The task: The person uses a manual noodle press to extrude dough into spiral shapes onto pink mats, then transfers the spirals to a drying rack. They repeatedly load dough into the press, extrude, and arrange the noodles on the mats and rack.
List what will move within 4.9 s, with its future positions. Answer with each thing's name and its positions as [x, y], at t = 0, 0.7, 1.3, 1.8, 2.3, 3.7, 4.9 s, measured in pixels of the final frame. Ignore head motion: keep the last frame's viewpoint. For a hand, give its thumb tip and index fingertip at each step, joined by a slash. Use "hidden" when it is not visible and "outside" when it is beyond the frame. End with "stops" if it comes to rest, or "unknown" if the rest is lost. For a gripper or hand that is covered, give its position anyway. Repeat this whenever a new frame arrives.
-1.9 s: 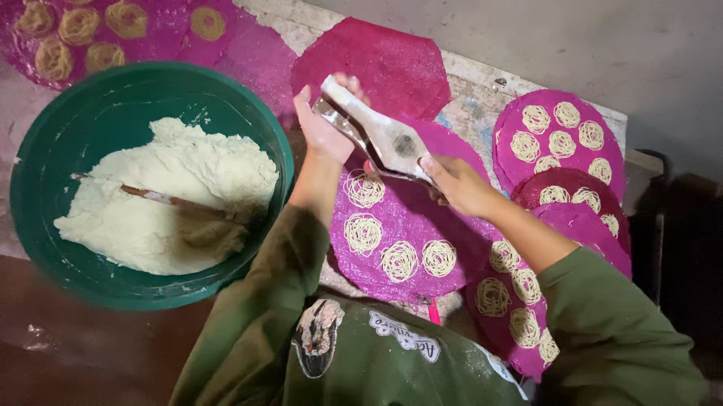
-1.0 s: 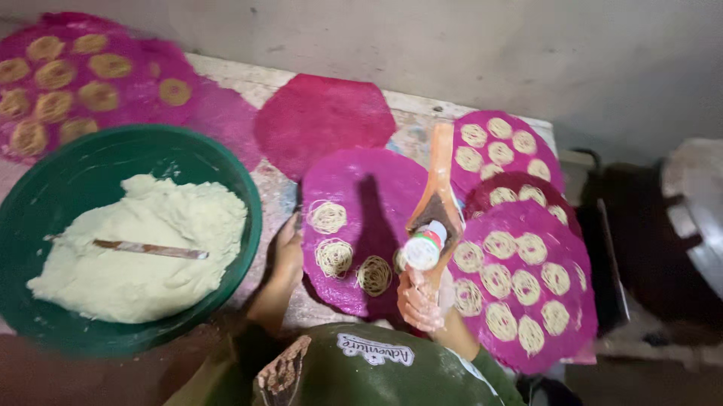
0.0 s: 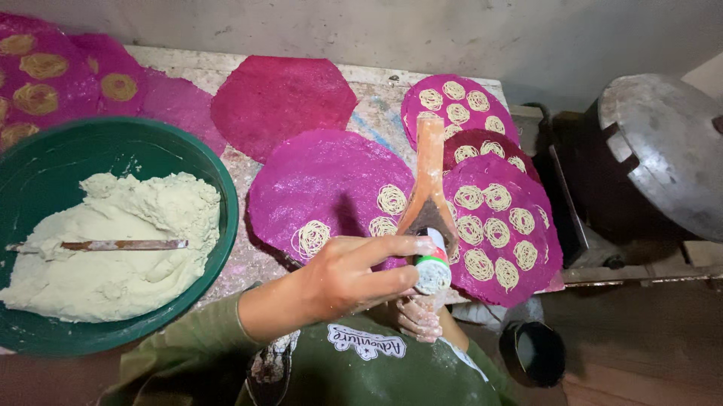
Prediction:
wooden noodle press: [428, 220] [422, 218] [416, 216] [412, 216] [414, 213] [490, 225] [483, 219]
pale noodle spiral: [312, 238] [312, 238] [312, 238] [312, 238] [312, 238] [312, 238] [238, 224]
left hand: [409, 288]/[421, 274] [407, 285]/[412, 263] [405, 282]/[416, 268] [392, 272]/[415, 258] [394, 271]/[417, 265] [279, 272]/[288, 259] [246, 238]/[252, 221]
right hand: [418, 247]/[391, 276] [416, 239]/[385, 267] [415, 242]/[382, 269] [415, 244]/[380, 272] [416, 243]/[379, 271] [491, 260]/[438, 268] [489, 251]/[432, 260]

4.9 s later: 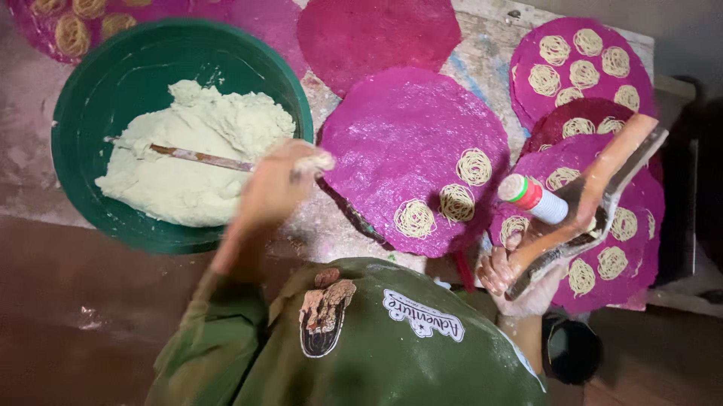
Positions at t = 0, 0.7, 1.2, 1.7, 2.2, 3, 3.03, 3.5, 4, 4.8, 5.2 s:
wooden noodle press: [582, 214] [593, 234] [561, 213] [443, 178] [431, 162] [440, 138] [440, 138] [466, 129] [491, 143] [457, 142] [264, 266]
round magenta mesh mat: [413, 160] [410, 160] [438, 145] [455, 135] [455, 135] [455, 135] [455, 135] [455, 135] [445, 145] [438, 134] [438, 134]
left hand: [313, 176]/[322, 159] [364, 201]/[365, 205] [384, 184]/[380, 171] [373, 81]/[411, 102] [360, 91]/[378, 114] [374, 82]/[417, 102] [380, 83]/[427, 108] [377, 166]/[390, 154] [390, 165]/[392, 160] [370, 165]/[372, 122] [327, 319]/[348, 294]
right hand: [575, 251]/[502, 244] [606, 283]/[530, 251] [584, 259]/[516, 237] [491, 191]/[472, 225] [466, 177]/[471, 203] [471, 161]/[476, 160] [471, 161]/[477, 156] [490, 164]/[482, 176] [516, 189]/[487, 195] [471, 205]/[460, 195] [337, 276]/[339, 219]

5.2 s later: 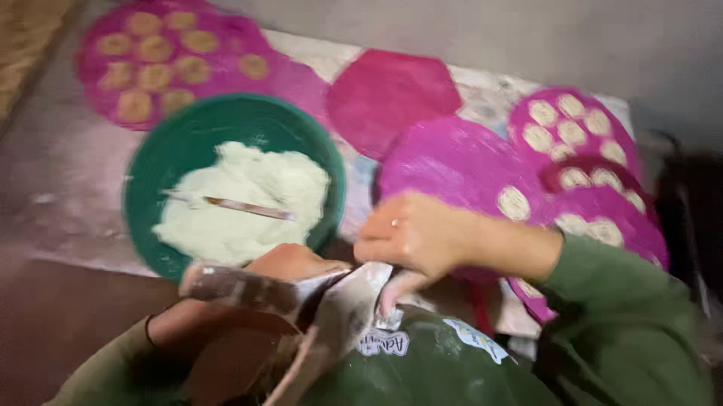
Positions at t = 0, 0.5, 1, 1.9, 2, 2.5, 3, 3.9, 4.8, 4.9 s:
wooden noodle press: [316, 302] [232, 236] [160, 184] [161, 183] [152, 177] [227, 187] [207, 184] [179, 147] [215, 189] [219, 190]
flat wooden dough spatula: [242, 206] [242, 206] [242, 203] [235, 205] [242, 211] [240, 180] [238, 181] [235, 181] [212, 176] [216, 181]
left hand: [373, 353]/[391, 329] [198, 261]/[214, 248] [180, 208]/[173, 205] [184, 201]/[164, 183] [175, 195]/[157, 182] [242, 205]/[222, 169] [230, 199]/[207, 161] [204, 169]/[175, 141] [233, 208]/[212, 172] [243, 211]/[223, 175]
right hand: [386, 309]/[383, 258] [307, 201]/[299, 184] [262, 214]/[261, 202] [251, 212]/[255, 210] [260, 216]/[257, 213] [265, 182]/[269, 177] [243, 192]/[240, 186] [254, 193]/[238, 174] [258, 163]/[253, 161] [254, 176]/[251, 172]

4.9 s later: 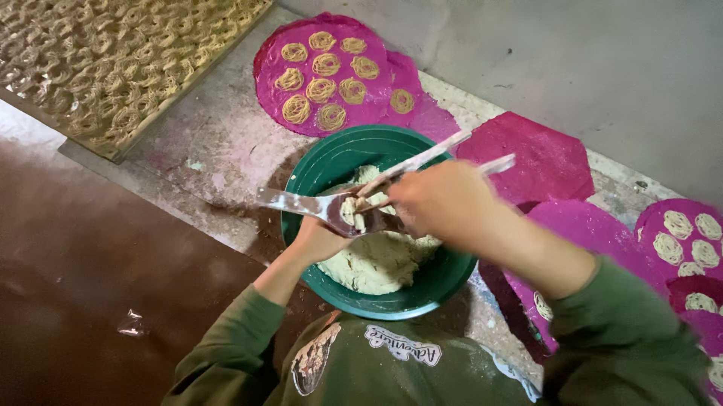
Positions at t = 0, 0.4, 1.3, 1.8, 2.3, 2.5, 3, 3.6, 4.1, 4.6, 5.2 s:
wooden noodle press: [352, 205] [335, 205] [305, 150] [475, 244] [596, 313] [642, 303] [670, 344] [640, 306] [643, 298] [627, 287] [714, 342]
flat wooden dough spatula: [376, 205] [373, 190] [349, 217] [346, 248] stops
round magenta mesh mat: [576, 254] [576, 254] [576, 254] [576, 254] [576, 254] [576, 254] [576, 254] [576, 254] [576, 254] [576, 254] [645, 287]
left hand: [368, 232]/[360, 193] [340, 223]/[338, 178] [307, 171]/[290, 146] [432, 283]/[442, 260] [550, 332]/[577, 291] [597, 324]/[608, 299] [640, 258]/[676, 252] [593, 220]/[606, 225] [601, 210]/[616, 219] [574, 256]/[570, 263] [544, 319]/[553, 314]
right hand: [411, 211]/[406, 205] [432, 202]/[427, 200] [374, 235]/[358, 214] [560, 220]/[486, 186] [633, 352]/[680, 316] outside/[716, 308] [717, 392]/[638, 388] [680, 351]/[646, 377] [670, 343]/[652, 368] [662, 331]/[626, 330] outside/[670, 355]

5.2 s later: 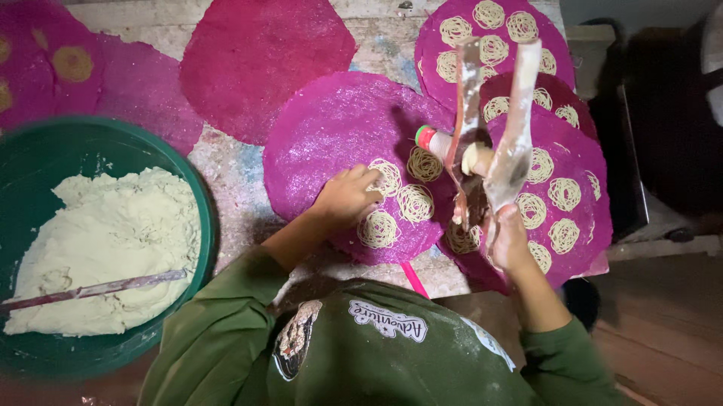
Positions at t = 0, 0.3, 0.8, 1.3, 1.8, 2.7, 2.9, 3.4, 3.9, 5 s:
wooden noodle press: [488, 158] [506, 170] [426, 171] [322, 140] [311, 130] [326, 106] [356, 96] [362, 117] [357, 110] [392, 89]
left hand: [372, 209]/[378, 200] [373, 208]/[379, 195] [322, 121]/[352, 99] [209, 95]/[236, 103] [193, 90]/[226, 99] [271, 131]/[279, 116] [286, 164]/[280, 138] [265, 68]/[294, 83] [265, 64]/[292, 80] [331, 112]/[332, 96]
right hand: [515, 207]/[469, 185] [528, 224]/[486, 192] [460, 194]/[436, 209] [373, 152]/[384, 159] [359, 144]/[379, 163] [369, 124]/[368, 132] [394, 119]/[389, 140] [407, 130]/[422, 155] [398, 126]/[410, 138] [425, 119]/[424, 126]

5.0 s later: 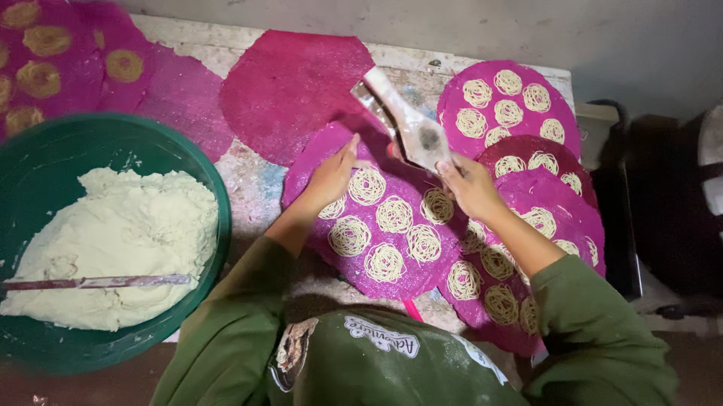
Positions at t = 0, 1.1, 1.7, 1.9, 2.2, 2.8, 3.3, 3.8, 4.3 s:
wooden noodle press: [415, 133] [428, 144] [443, 143] [451, 134] [470, 124] [494, 141] [521, 181] [515, 183] [167, 364]
left hand: [355, 145]/[357, 131] [367, 83]/[384, 103] [391, 97]/[423, 112] [406, 115]/[424, 143] [400, 132]/[402, 125] [406, 157]/[416, 147] [411, 146]/[421, 134] [389, 147]/[402, 100] [214, 357]/[231, 345]
right hand: [442, 165]/[440, 171] [462, 167]/[460, 162] [477, 171]/[478, 167] [480, 164]/[476, 171] [492, 158]/[486, 170] [526, 188]/[496, 186] [547, 235]/[512, 220] [509, 245]/[497, 224] [246, 371]/[246, 321]

